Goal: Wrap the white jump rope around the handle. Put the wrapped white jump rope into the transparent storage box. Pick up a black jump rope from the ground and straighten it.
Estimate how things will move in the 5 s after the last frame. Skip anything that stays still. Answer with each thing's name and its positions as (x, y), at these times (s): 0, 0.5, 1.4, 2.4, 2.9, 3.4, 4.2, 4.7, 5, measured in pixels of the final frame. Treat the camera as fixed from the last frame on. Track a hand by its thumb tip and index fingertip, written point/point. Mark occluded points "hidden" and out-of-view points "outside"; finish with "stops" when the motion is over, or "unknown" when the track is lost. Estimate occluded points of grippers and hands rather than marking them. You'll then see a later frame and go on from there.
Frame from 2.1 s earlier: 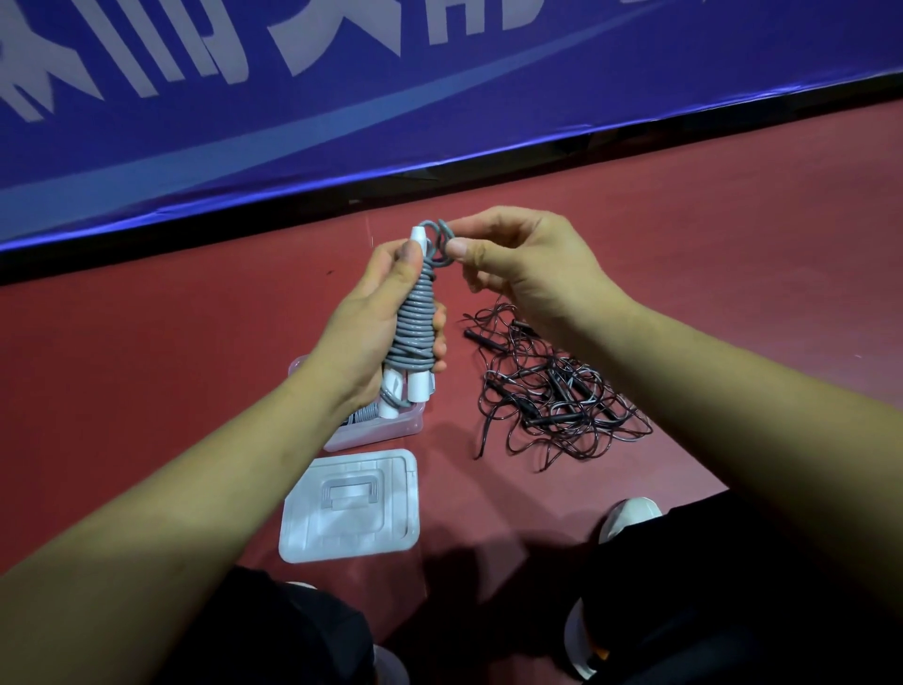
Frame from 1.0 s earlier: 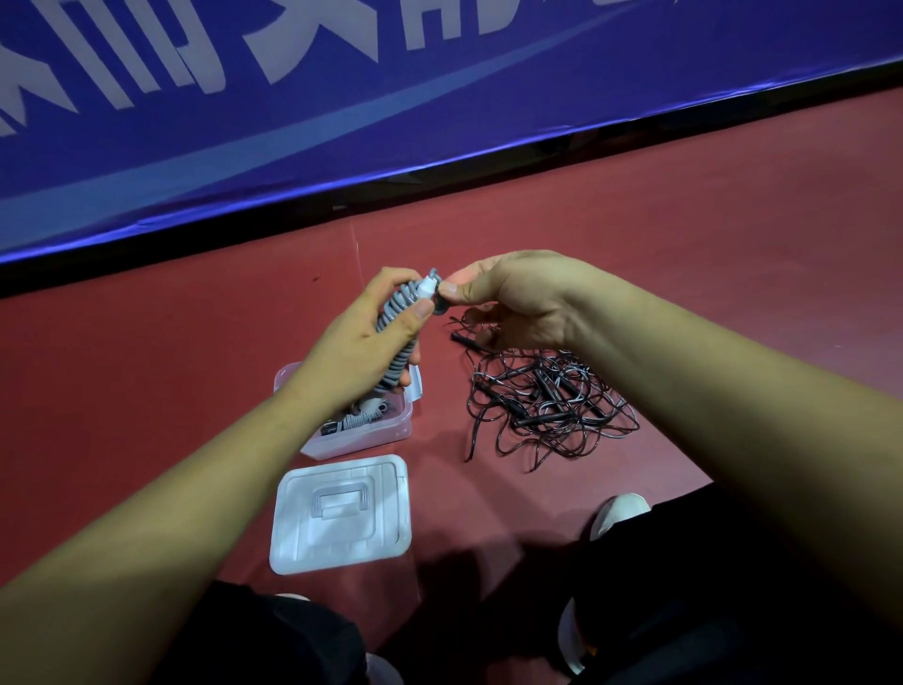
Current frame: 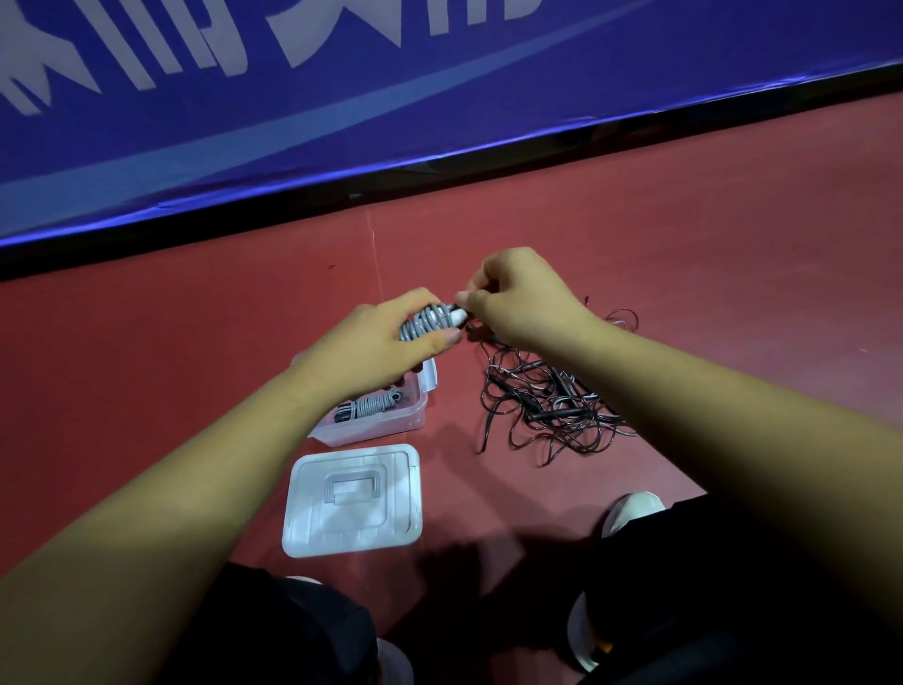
white-handled jump rope with grey cord: (420, 326) (404, 292) (347, 338) (366, 387) stops
black jump rope: hidden hidden hidden hidden hidden (500, 398) (584, 230) (568, 155) (616, 138)
left hand: (459, 331)/(449, 324) (406, 340)/(394, 281) (325, 355)/(315, 333) (365, 346)/(367, 348) (492, 409)/(486, 408) (484, 402)/(487, 404) (466, 217)/(448, 232) outside outside
right hand: (466, 296)/(472, 318) (484, 246)/(479, 254) (375, 346)/(382, 340) (418, 318)/(419, 318) (539, 408)/(552, 388) (499, 406)/(494, 398) (572, 107)/(580, 124) (632, 126)/(613, 108) (586, 110)/(564, 141)

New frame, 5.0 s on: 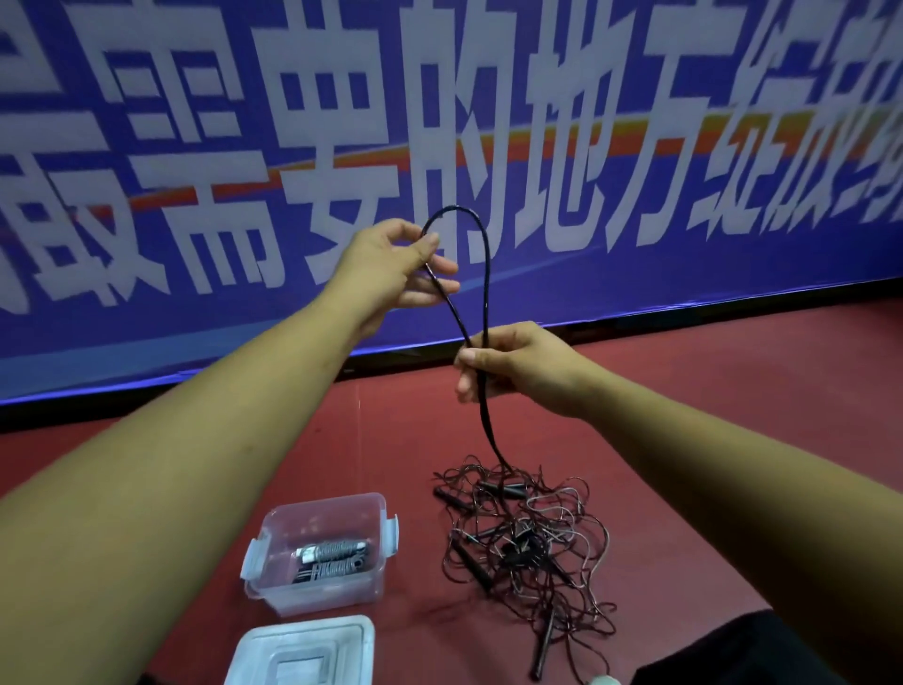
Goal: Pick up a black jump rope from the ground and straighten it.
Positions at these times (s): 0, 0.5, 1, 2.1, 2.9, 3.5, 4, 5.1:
black jump rope: (481, 367) (497, 354) (468, 392) (442, 435) (409, 454) (428, 517) (411, 513) (390, 462)
left hand: (437, 230)/(432, 241) (512, 389)/(522, 405) (424, 278)/(444, 296) (453, 440)/(460, 431) (378, 382)/(387, 382) (428, 528)/(431, 522) (407, 471)/(419, 475) (380, 419)/(390, 440)
right hand: (465, 354)/(459, 366) (515, 218)/(518, 233) (468, 375)/(462, 381) (441, 356)/(435, 366) (412, 466)/(405, 460) (452, 379)/(451, 382) (477, 414)/(474, 416) (383, 477)/(376, 478)

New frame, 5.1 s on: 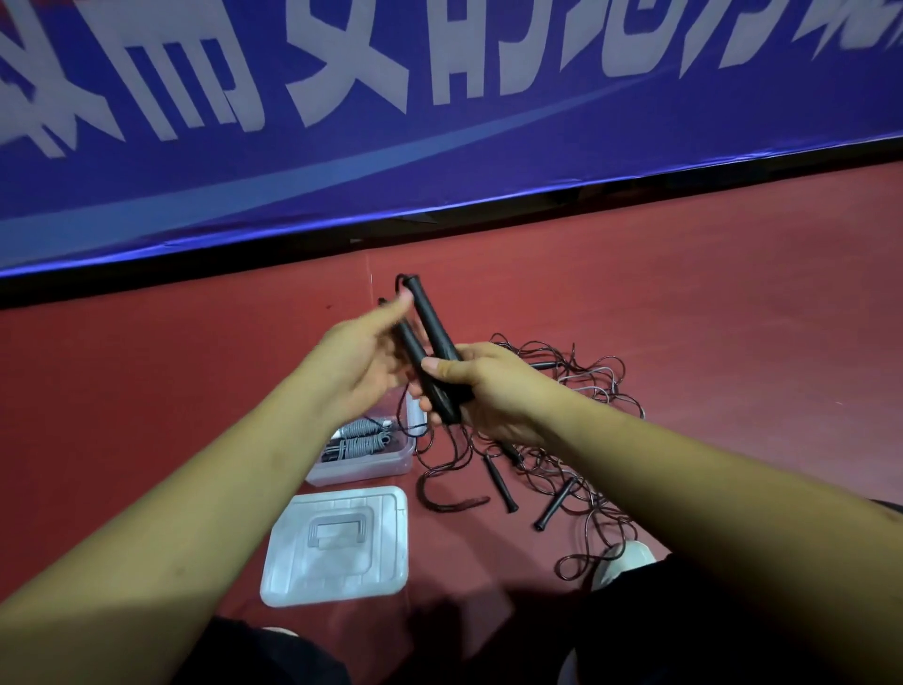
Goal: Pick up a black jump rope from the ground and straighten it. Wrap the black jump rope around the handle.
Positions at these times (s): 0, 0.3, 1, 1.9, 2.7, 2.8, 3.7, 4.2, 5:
black jump rope: (429, 353) (425, 360) (404, 377) (404, 294) (324, 288) (325, 288) (243, 247) (383, 326) (468, 379)
left hand: (413, 298)/(426, 324) (427, 327)/(436, 328) (440, 348)/(461, 360) (445, 330)/(435, 316) (341, 272)/(366, 271) (341, 271)/(370, 271) (282, 269)/(273, 251) (408, 346)/(396, 350) (481, 430)/(474, 408)
right hand: (422, 371)/(413, 372) (416, 390)/(408, 395) (469, 300)/(475, 333) (519, 260)/(535, 287) (432, 378)/(425, 402) (426, 385)/(421, 409) (430, 385)/(444, 394) (520, 267)/(518, 289) (519, 291)/(526, 309)

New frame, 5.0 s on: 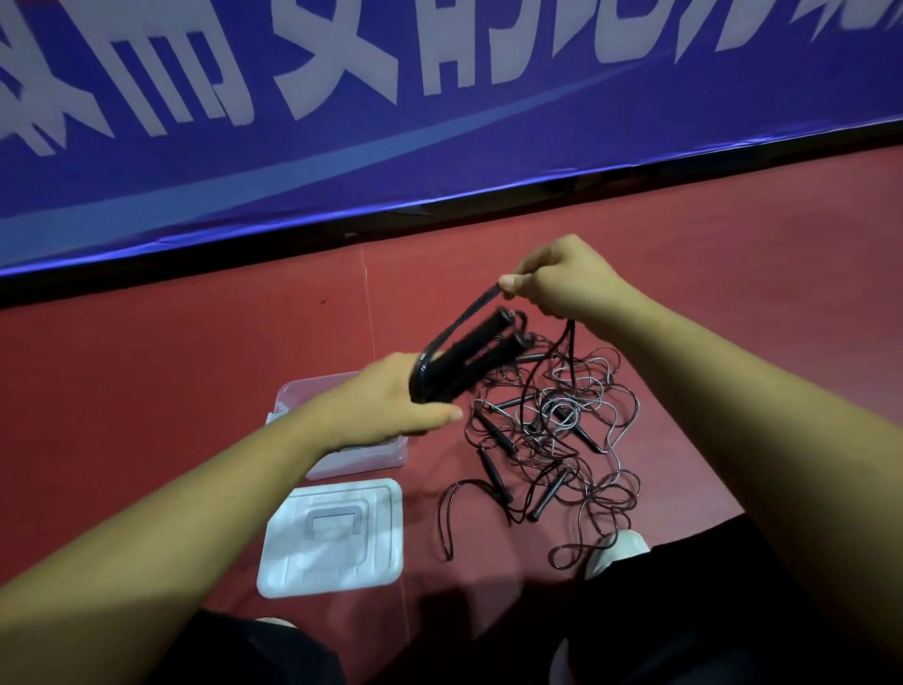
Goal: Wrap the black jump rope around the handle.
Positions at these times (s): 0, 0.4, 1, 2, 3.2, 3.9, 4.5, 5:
black jump rope: (449, 369) (378, 288) (363, 316) (433, 325) (408, 345) (441, 341) (377, 293) (387, 340)
left hand: (461, 419)/(455, 397) (412, 330)/(401, 282) (377, 348)/(356, 326) (453, 359)/(452, 299) (440, 368)/(395, 349) (461, 370)/(454, 347) (392, 295)/(380, 289) (409, 367)/(392, 342)
right hand: (500, 280)/(507, 297) (492, 309)/(500, 319) (447, 342)/(478, 367) (483, 320)/(491, 341) (442, 358)/(448, 374) (491, 321)/(484, 329) (480, 331)/(485, 341) (451, 357)/(461, 369)

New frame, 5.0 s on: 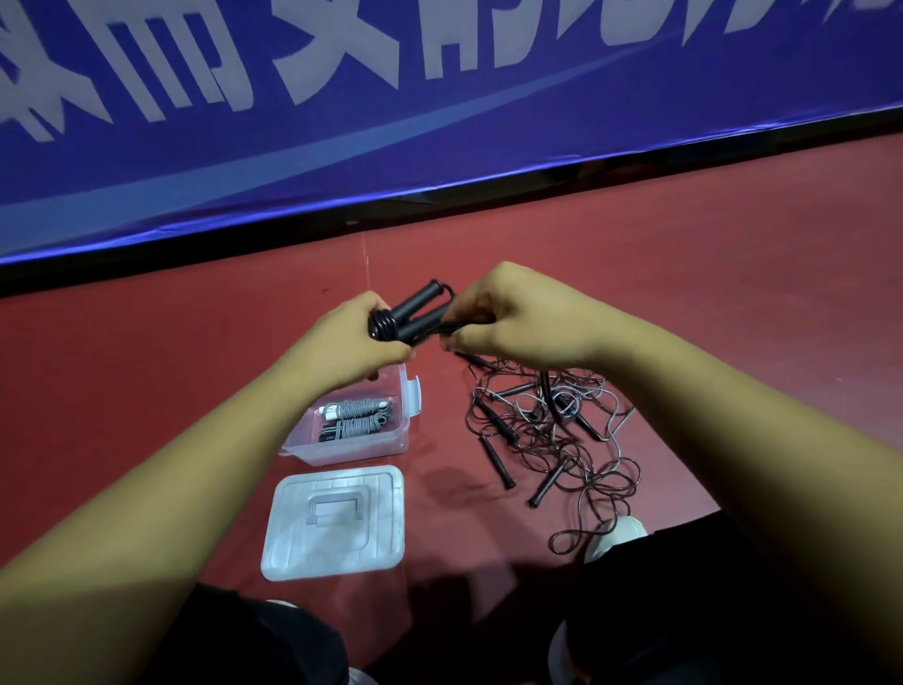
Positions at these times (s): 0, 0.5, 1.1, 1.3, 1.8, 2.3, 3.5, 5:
black jump rope: (387, 325) (437, 360) (424, 312) (411, 304) (370, 283) (350, 300) (417, 323) (425, 385)
left hand: (409, 353)/(392, 328) (444, 387)/(437, 367) (443, 330)/(448, 249) (435, 317)/(434, 294) (394, 286)/(385, 267) (361, 324)/(347, 294) (437, 336)/(449, 291) (461, 411)/(413, 407)
right hand: (451, 342)/(461, 353) (463, 290)/(464, 296) (469, 316)/(475, 335) (469, 317)/(477, 343) (469, 330)/(490, 347) (443, 316)/(458, 333) (478, 323)/(480, 326) (438, 301)/(444, 321)

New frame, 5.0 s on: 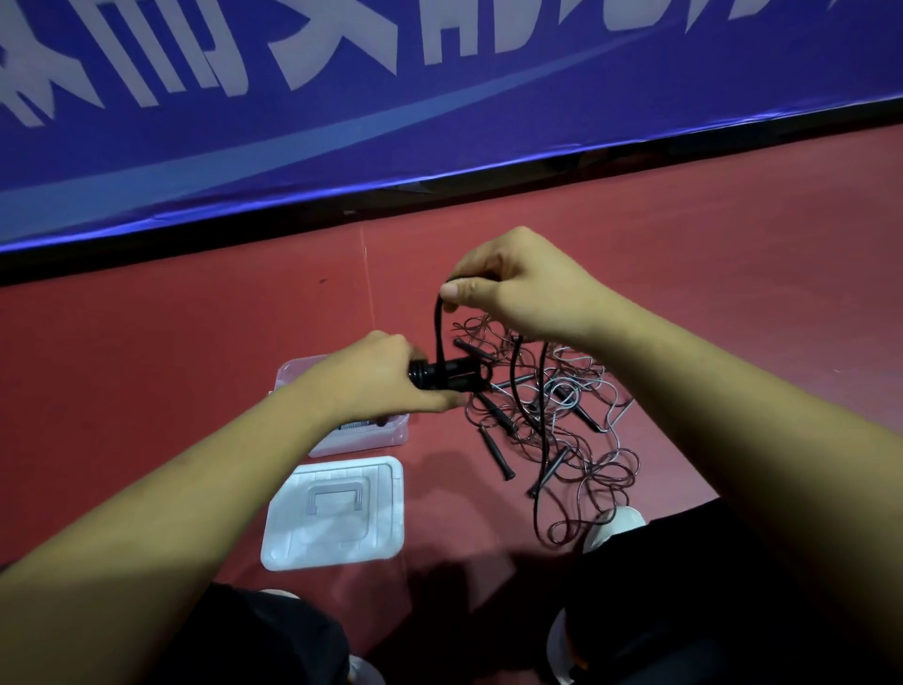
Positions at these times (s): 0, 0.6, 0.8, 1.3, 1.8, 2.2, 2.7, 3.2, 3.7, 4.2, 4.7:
black jump rope: (427, 374) (419, 317) (396, 289) (360, 285) (418, 330) (420, 305) (371, 255) (345, 304) (400, 326) (380, 306) (345, 285)
left hand: (463, 401)/(414, 397) (455, 324)/(457, 249) (425, 291)/(441, 246) (376, 307)/(375, 278) (446, 349)/(417, 342) (453, 320)/(433, 294) (406, 265)/(396, 241) (368, 325)/(362, 293) (433, 345)/(421, 333) (410, 276)/(425, 231) (383, 272)/(378, 257)
right hand: (441, 288)/(447, 309) (474, 296)/(490, 315) (460, 288)/(474, 323) (414, 331)/(435, 340) (405, 264)/(428, 269) (422, 252)/(458, 270) (420, 291)/(427, 309) (386, 308)/(396, 316) (414, 255)/(419, 253) (436, 280)/(448, 301) (421, 285)/(428, 305)

